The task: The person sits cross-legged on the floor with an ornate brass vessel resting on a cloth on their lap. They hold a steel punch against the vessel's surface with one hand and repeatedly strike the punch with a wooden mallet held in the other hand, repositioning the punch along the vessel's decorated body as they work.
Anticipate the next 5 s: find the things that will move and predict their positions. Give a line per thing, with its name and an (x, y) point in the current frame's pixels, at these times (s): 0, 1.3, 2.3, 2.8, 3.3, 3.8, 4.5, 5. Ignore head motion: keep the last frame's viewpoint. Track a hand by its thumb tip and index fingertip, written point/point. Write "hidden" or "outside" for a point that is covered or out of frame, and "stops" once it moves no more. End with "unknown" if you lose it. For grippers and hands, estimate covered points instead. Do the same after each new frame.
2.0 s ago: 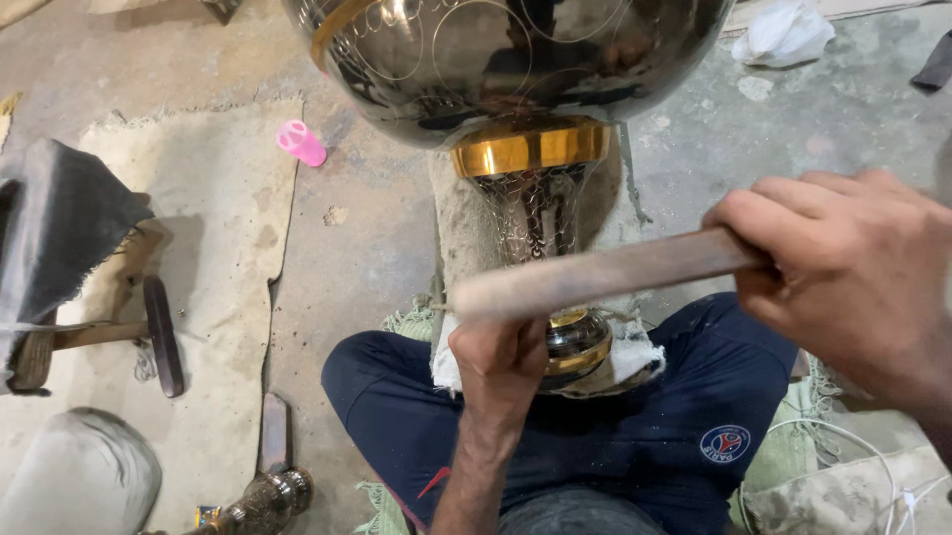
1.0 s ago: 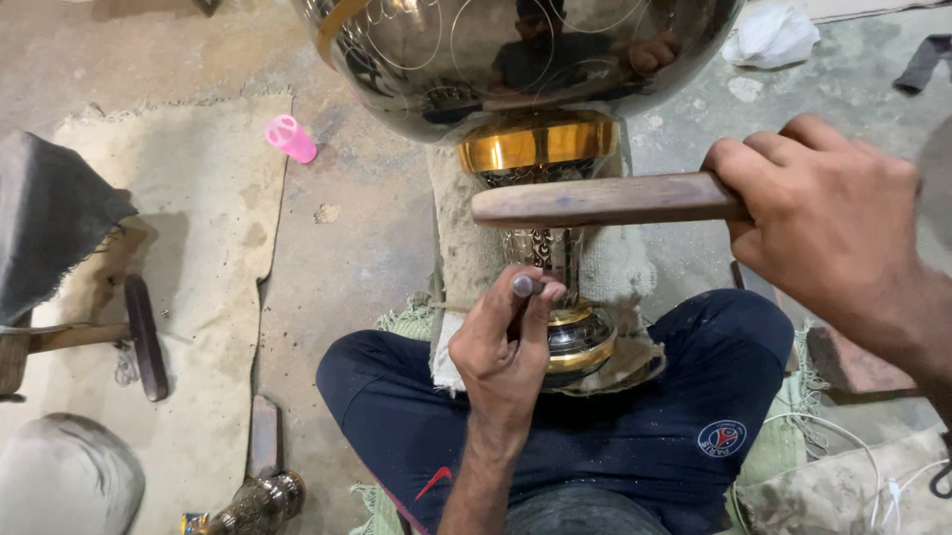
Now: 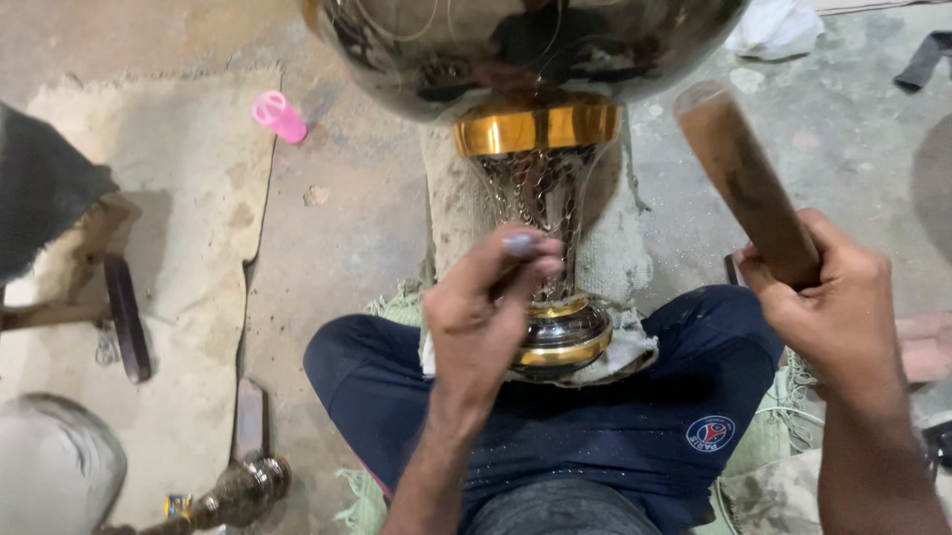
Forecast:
flat wooden mallet stick: (751, 190) (623, 225) (643, 202) (646, 222) (657, 194) (636, 152) (621, 203) (638, 171)
steel punch: (518, 253) hidden (567, 242) (546, 242) (522, 241) (558, 236) stops
left hand: (543, 258)/(534, 227) (545, 263)/(551, 254) (558, 259)/(563, 231) (557, 256)/(558, 239) (552, 243)/(546, 223) (552, 250)/(554, 209) (545, 248)/(547, 233) (536, 242)/(550, 229)
right hand: (747, 259)/(759, 246) (743, 195)/(735, 198) (739, 192)/(733, 193) (739, 200)/(742, 202) (746, 189)/(754, 189) (744, 156)/(748, 156) (727, 176)/(724, 177) (715, 181)/(719, 183)

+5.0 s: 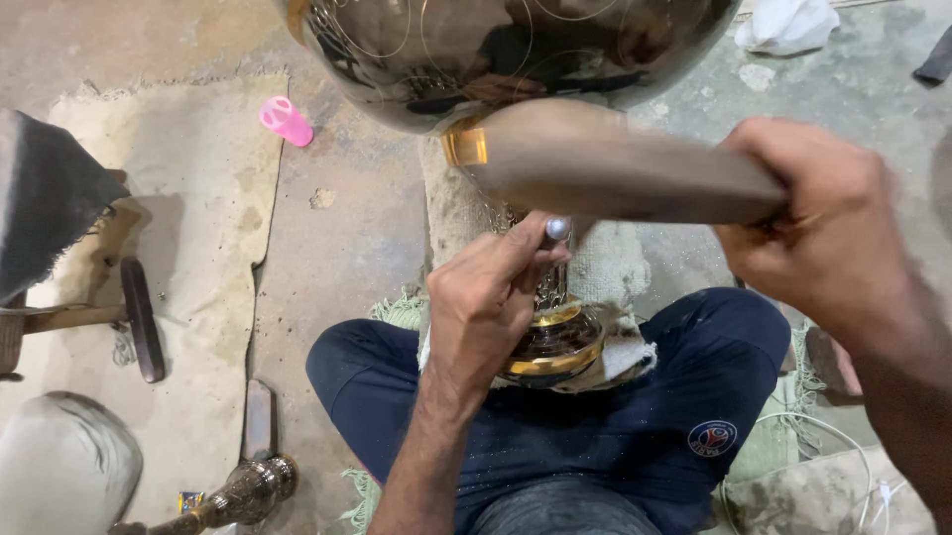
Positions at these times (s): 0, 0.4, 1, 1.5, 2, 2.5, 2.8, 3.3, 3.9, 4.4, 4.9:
flat wooden mallet stick: (640, 174) (613, 204) (626, 208) (748, 97) (642, 174) (644, 175) (693, 151) (629, 192) (702, 187) (833, 349) (864, 275)
steel punch: (553, 235) (554, 230) (555, 224) (557, 218) (559, 225) (562, 221) (567, 220) (539, 217) (502, 213) (570, 259) (624, 287)
left hand: (536, 246)/(549, 233) (546, 244)/(554, 226) (551, 245)/(551, 219) (558, 239)/(554, 203) (544, 237)/(559, 194) (547, 238)/(559, 197) (549, 235)/(562, 203) (555, 238)/(573, 216) (529, 229)/(528, 204) (568, 286)/(581, 244) (605, 292)/(636, 268)
right hand: (719, 184)/(723, 186) (730, 188)/(725, 187) (726, 201)/(727, 198) (703, 185)/(715, 172) (750, 180)/(752, 158) (750, 172)/(745, 161) (727, 181)/(730, 153) (738, 179)/(745, 171) (765, 224)/(772, 208) (708, 380)/(730, 357) (767, 389)/(802, 334)

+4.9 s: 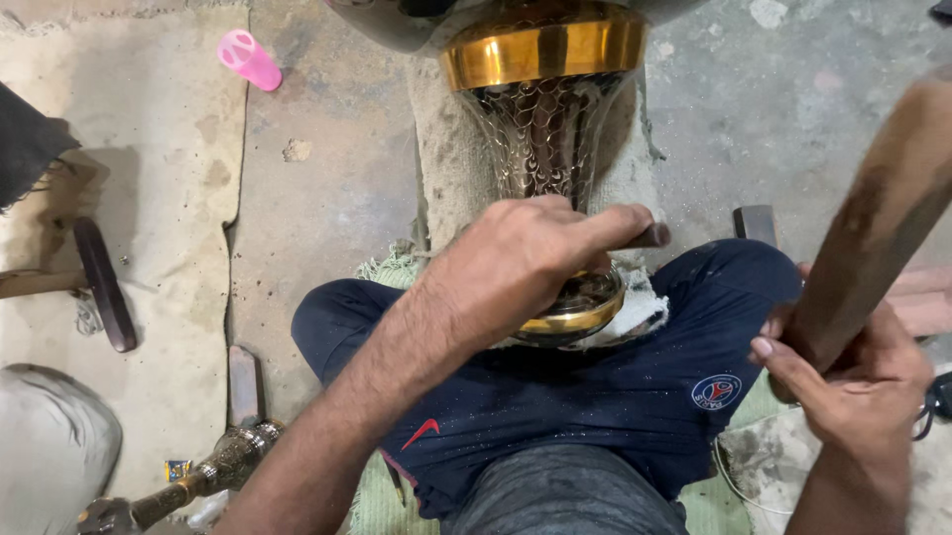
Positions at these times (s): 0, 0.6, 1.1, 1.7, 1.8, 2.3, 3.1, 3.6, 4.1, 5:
flat wooden mallet stick: (870, 223) (788, 264) (721, 216) (810, 202) (698, 223) (757, 234) (721, 205) (932, 188) (726, 223) (758, 237)
steel punch: (632, 238) (631, 246) (619, 233) (611, 232) (612, 233) (615, 235) (580, 228) (602, 229) (603, 239) (614, 244)
left hand: (611, 243)/(646, 217) (604, 250)/(649, 228) (600, 252)/(615, 217) (591, 255)/(608, 214) (590, 257)/(607, 215) (587, 257)/(610, 223) (581, 253)/(593, 221) (593, 252)/(610, 206) (596, 258)/(613, 205) (602, 263)/(625, 215)
right hand: (765, 340)/(802, 284) (748, 307)/(778, 264) (758, 291)/(789, 226) (751, 287)/(769, 212) (746, 288)/(772, 212) (749, 276)/(756, 225) (776, 271)/(785, 197) (796, 242)/(844, 131) (835, 283)/(819, 202) (842, 272)/(854, 220)

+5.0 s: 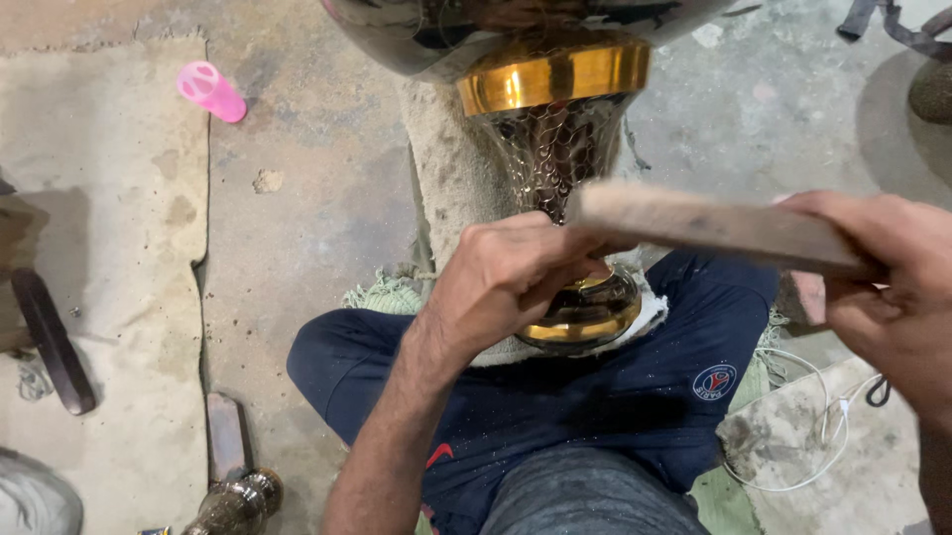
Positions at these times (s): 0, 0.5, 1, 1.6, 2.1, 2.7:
flat wooden mallet stick: (729, 233) (730, 239) (855, 293) (703, 164) (637, 203) (603, 223)
steel punch: (607, 250) (608, 252) (622, 261) (568, 243) (559, 247) hidden
left hand: (596, 269)/(615, 222) (595, 272)/(615, 229) (601, 282)/(638, 244) (572, 260)/(584, 220) (566, 262)/(571, 244) (540, 270)/(555, 251)
right hand: (806, 259)/(811, 212) (802, 280)/(802, 238) (802, 297)/(801, 279) (813, 223)/(796, 167) (779, 248)/(740, 198) (753, 228)/(726, 194)

